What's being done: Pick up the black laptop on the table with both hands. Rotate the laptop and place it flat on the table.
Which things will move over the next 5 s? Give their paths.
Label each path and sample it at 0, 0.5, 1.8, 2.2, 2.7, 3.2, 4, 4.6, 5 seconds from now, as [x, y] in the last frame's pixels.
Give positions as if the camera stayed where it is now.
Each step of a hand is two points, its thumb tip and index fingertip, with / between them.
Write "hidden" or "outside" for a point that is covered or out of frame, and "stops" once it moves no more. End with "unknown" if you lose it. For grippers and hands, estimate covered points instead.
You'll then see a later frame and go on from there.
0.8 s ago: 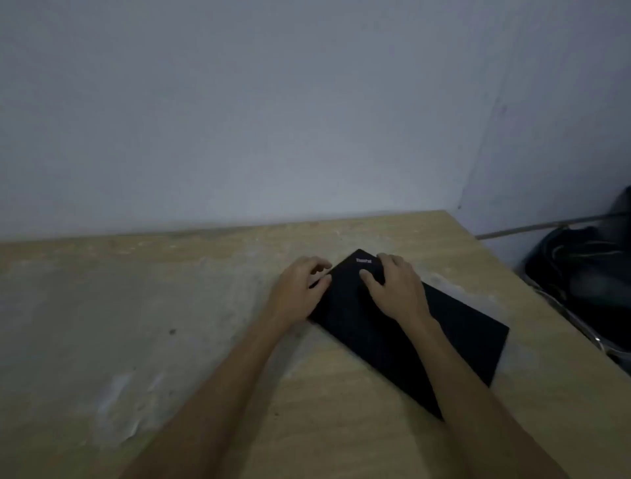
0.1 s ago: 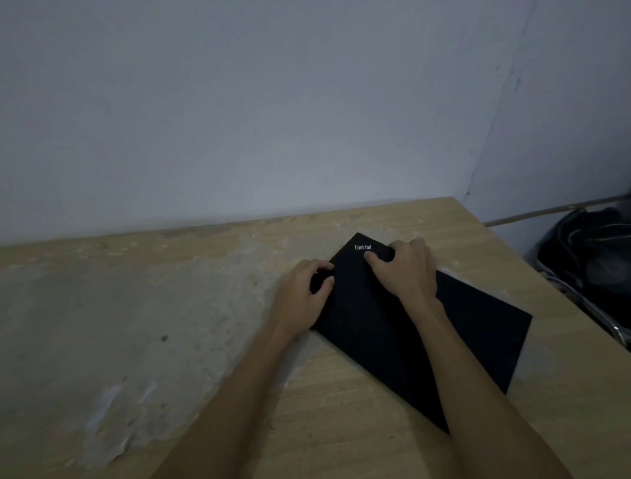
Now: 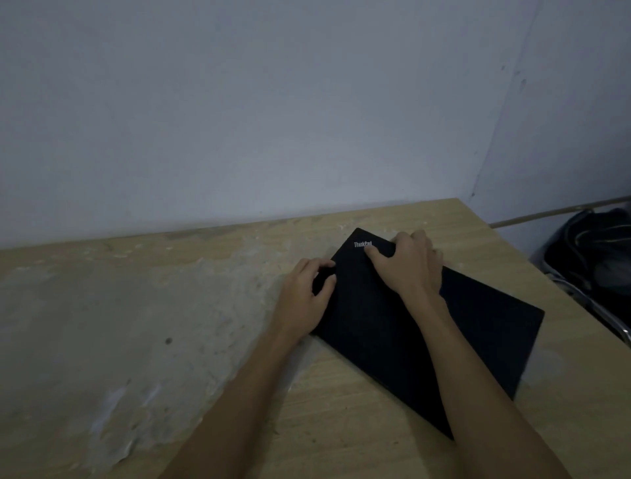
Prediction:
black ThinkPad laptop: [419, 321] [421, 318] [334, 277] [311, 261] [283, 262] [280, 276] [262, 233] [253, 251] [256, 257]
left hand: [330, 275]/[333, 264] [330, 256]/[331, 247] [298, 222]/[298, 219] [270, 232]/[277, 231] [238, 232]/[248, 225] [245, 239]/[256, 231] [179, 216]/[182, 205] [179, 230]/[182, 226] [191, 241]/[191, 237]
right hand: [369, 243]/[394, 252] [377, 217]/[403, 253] [390, 188]/[373, 207] [375, 191]/[361, 202] [307, 191]/[337, 176] [293, 180]/[347, 207] [328, 180]/[334, 213] [323, 216]/[321, 242] [316, 229]/[320, 241]

